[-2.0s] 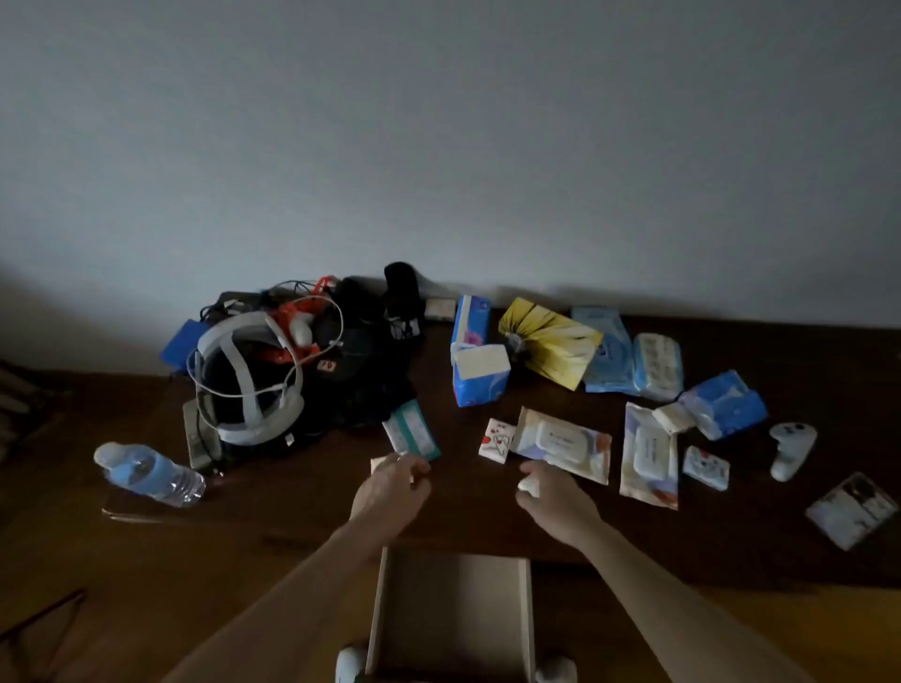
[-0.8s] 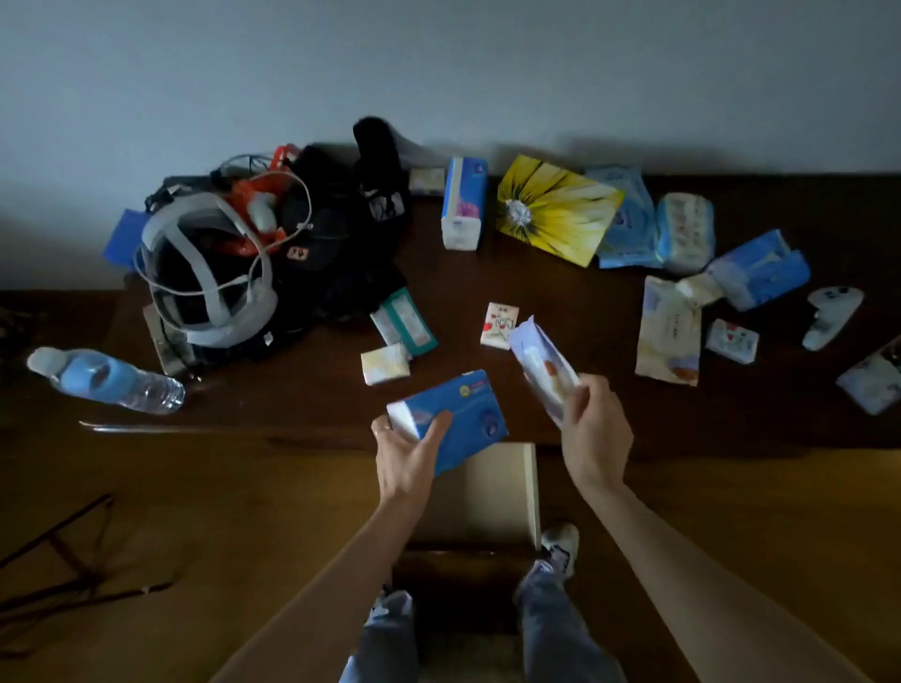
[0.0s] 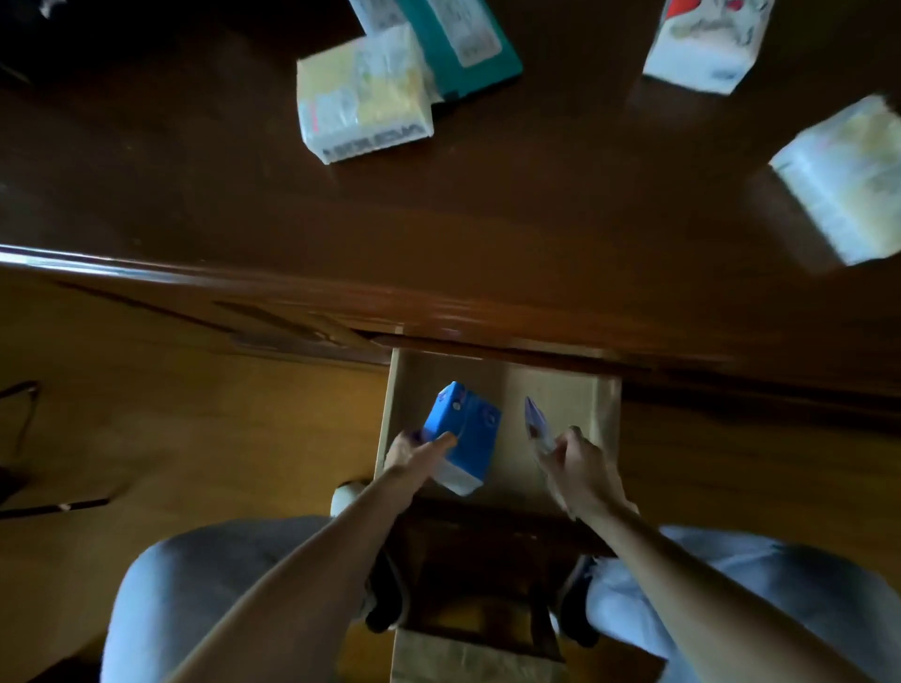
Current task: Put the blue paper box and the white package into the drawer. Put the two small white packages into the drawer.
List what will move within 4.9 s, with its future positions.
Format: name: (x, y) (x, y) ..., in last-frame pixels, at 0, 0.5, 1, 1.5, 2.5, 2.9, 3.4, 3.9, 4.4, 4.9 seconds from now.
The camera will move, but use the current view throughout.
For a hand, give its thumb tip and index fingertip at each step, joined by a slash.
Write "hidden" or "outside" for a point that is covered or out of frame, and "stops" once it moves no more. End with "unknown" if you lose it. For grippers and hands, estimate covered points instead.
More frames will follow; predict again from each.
blue soft tissue pack: (462, 437) (466, 433) (437, 475) (416, 476) hidden hidden (414, 506) stops
white and beige wet wipes pack: (539, 427) (531, 448) (536, 529) (531, 523) stops
small white and yellow tissue packet: (365, 93) hidden hidden hidden hidden hidden (467, 430) (457, 451) (464, 448) (469, 448)
small white and yellow tissue packet: (847, 179) (847, 179) (847, 179) hidden hidden hidden (649, 523) (514, 482) (496, 450) (487, 451)
left hand: (454, 437)/(435, 440) (460, 442)/(431, 411) (415, 452)/(394, 430) (377, 445)/(378, 449) (468, 275)/(478, 201) (425, 88)/(376, 6) (493, 451)/(467, 398) (472, 468)/(451, 438) (470, 451)/(470, 447) (464, 448)/(466, 443)
right hand: (535, 437)/(554, 454) (517, 457)/(538, 421) (506, 479)/(515, 444) (433, 467)/(448, 430) (773, 431)/(726, 427) (720, 103)/outside (638, 430)/(625, 374) (508, 474)/(503, 471) (499, 458)/(510, 427) (485, 446)/(499, 417)

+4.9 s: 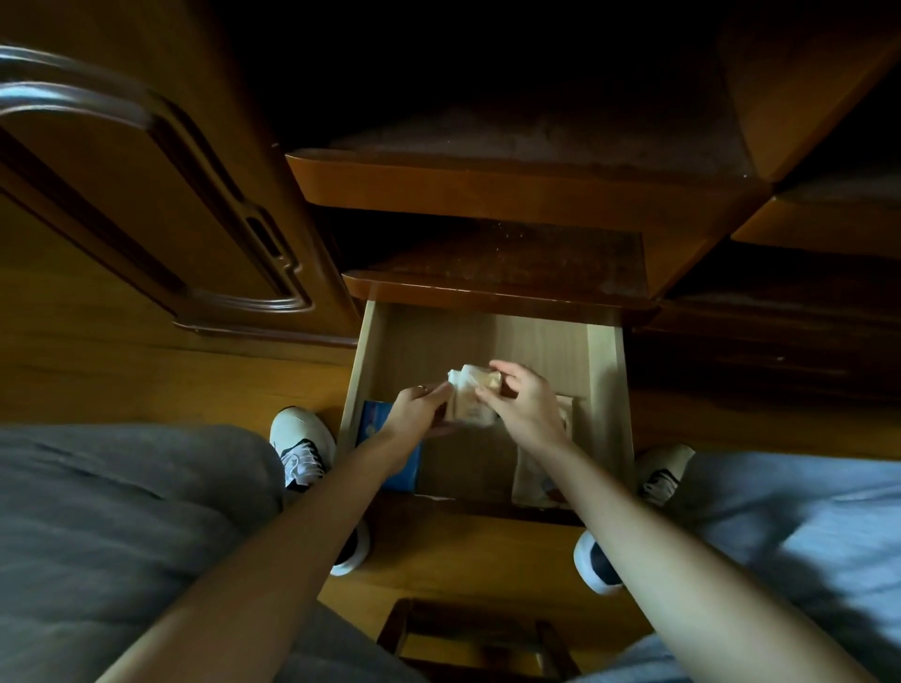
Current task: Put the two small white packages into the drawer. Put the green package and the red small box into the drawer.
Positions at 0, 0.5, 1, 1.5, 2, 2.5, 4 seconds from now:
small white and yellow tissue packet: (480, 393) (462, 406) (437, 469) stops
flat green and white packet: outside outside outside outside outside outside (441, 387)
small red and white cartoon tissue packet: outside outside outside outside outside outside (492, 409)
left hand: (452, 386)/(454, 388) (433, 387)/(422, 380) (376, 404)/(371, 383) (396, 252)/(395, 215) outside outside (430, 400)/(439, 372)
right hand: (477, 387)/(492, 359) (468, 396)/(471, 381) (441, 459)/(447, 464) (477, 302)/(467, 284) outside outside (486, 423)/(494, 394)

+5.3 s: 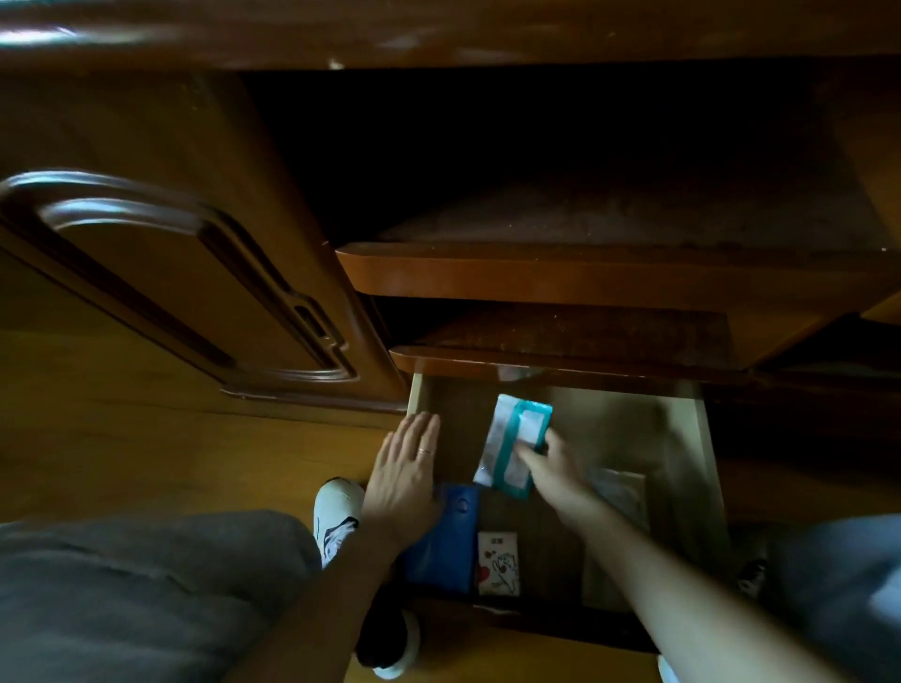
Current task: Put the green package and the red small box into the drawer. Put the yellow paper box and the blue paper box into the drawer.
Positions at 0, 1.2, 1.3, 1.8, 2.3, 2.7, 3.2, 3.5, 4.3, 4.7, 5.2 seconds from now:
flat green and white packet: (512, 445) (641, 548) stops
yellow flower-print tissue box: outside outside outside outside outside outside outside hidden (583, 452) (520, 437) (486, 422)
blue soft tissue pack: outside outside outside outside outside outside outside hidden (439, 432) (413, 441) (388, 441)
left hand: (445, 485)/(432, 409) (704, 343)/(740, 323) outside outside outside outside outside unknown
right hand: (515, 444)/(516, 436) (665, 413)/(660, 413) (803, 324)/(784, 341) outside outside outside unknown

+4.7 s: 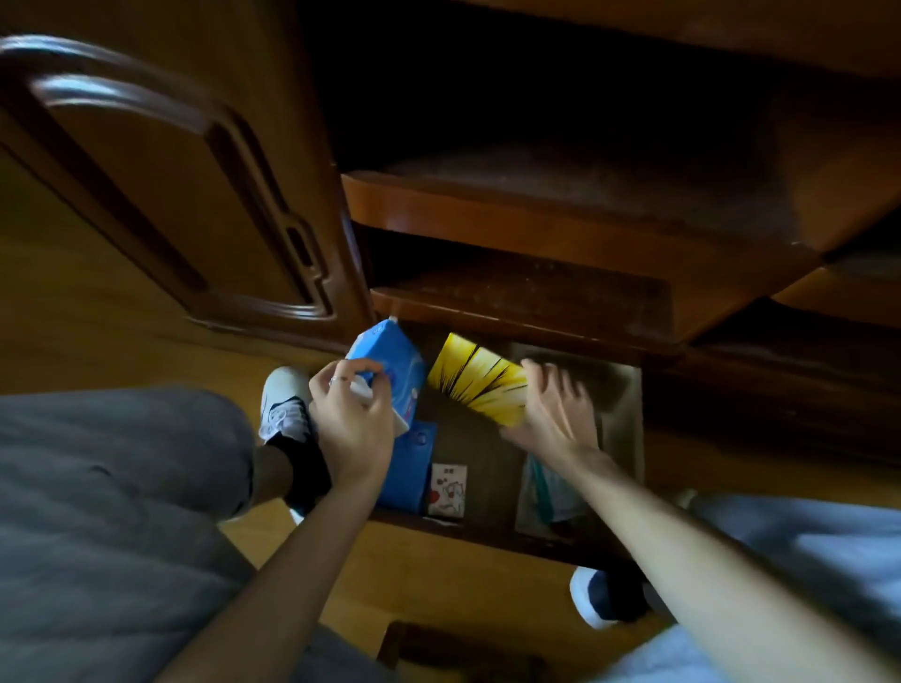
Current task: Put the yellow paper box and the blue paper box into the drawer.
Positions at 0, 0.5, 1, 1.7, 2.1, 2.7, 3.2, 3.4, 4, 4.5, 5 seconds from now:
white and beige wet wipes pack: (542, 514) (542, 514) (542, 514) (542, 514) (566, 475) (579, 458) stops
small red and white cartoon tissue packet: (448, 490) (448, 490) (448, 490) (448, 490) (448, 490) (448, 490) (448, 490) hidden hidden hidden (537, 512)
yellow flower-print tissue box: (483, 380) (452, 367) (529, 373) (558, 381) stops
blue soft tissue pack: (387, 370) (367, 366) (394, 372) (431, 380) (448, 381) (487, 395) (537, 455) (538, 450) (560, 453) (573, 442) (577, 436)
left hand: (383, 370)/(379, 367) (354, 366)/(348, 361) (385, 365)/(384, 360) (423, 374)/(416, 367) (438, 379)/(430, 371) (479, 388)/(461, 366) (460, 460)/(457, 436) (467, 492)/(456, 460) (459, 498)/(454, 470) (521, 495)/(504, 480) (534, 500)/(533, 491)
right hand: (498, 432)/(529, 361) (454, 407)/(490, 345) (550, 424)/(543, 366) (582, 423)/(590, 382) (530, 490)/(543, 423) (502, 379)/(488, 386) (531, 449)/(559, 419) (531, 445)/(566, 410) (552, 448)/(590, 418) (567, 435)/(598, 409) (574, 426)/(605, 399)

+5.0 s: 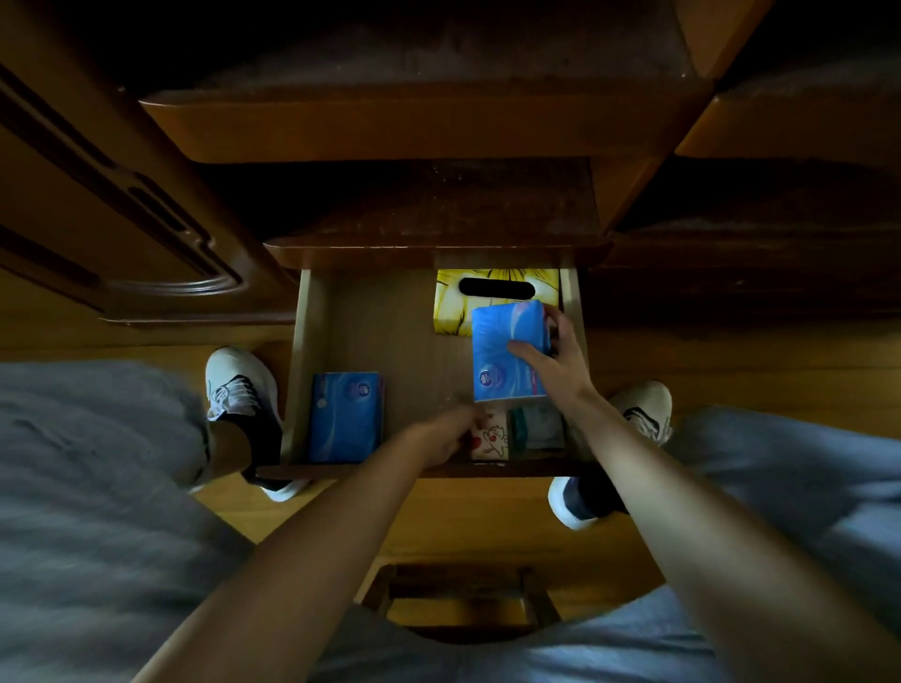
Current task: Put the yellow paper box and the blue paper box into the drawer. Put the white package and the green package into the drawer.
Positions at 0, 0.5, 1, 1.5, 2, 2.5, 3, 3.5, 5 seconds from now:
blue soft tissue pack: (510, 351) (408, 397) (407, 415) stops
white and beige wet wipes pack: hidden hidden hidden outside outside outside outside outside (379, 370)
left hand: (487, 424)/(488, 416) (347, 366)/(346, 348) (391, 416)/(382, 369) (371, 211)/(376, 176) outside outside outside outside (394, 304)/(375, 328)
right hand: (508, 342)/(541, 309) (414, 389)/(428, 352) (423, 407)/(427, 364) (425, 234)/(412, 217) outside outside outside outside (435, 359)/(437, 360)

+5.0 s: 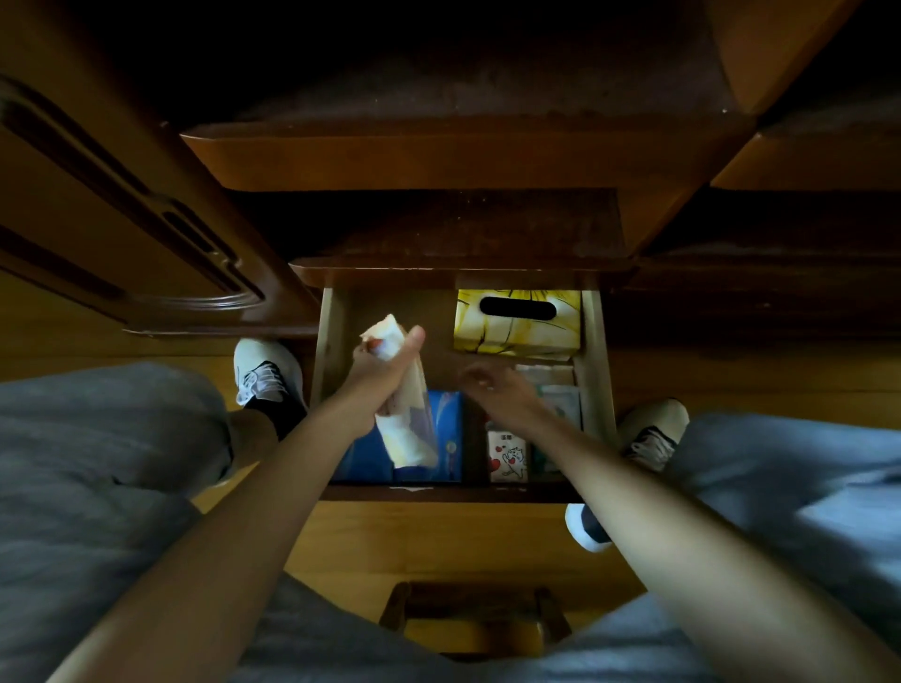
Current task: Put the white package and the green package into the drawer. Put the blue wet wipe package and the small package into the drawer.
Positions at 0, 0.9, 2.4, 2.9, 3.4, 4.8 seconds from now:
white and beige wet wipes pack: (549, 391) (548, 411) (419, 393) (413, 381) (380, 365) hidden
flat green and white packet: (558, 415) (550, 423) (417, 358) (407, 345) (378, 335) hidden
white and beige wet wipes pack: (400, 393) (430, 349) (396, 362) (388, 371) hidden hidden
left hand: (417, 328)/(396, 349) (407, 344)/(404, 343) (362, 321)/(399, 341) (338, 344)/(341, 353) (347, 393)/(327, 386) outside
right hand: (456, 382)/(457, 381) (556, 417)/(536, 373) (406, 367)/(417, 370) (402, 352)/(406, 361) (371, 338)/(404, 340) outside

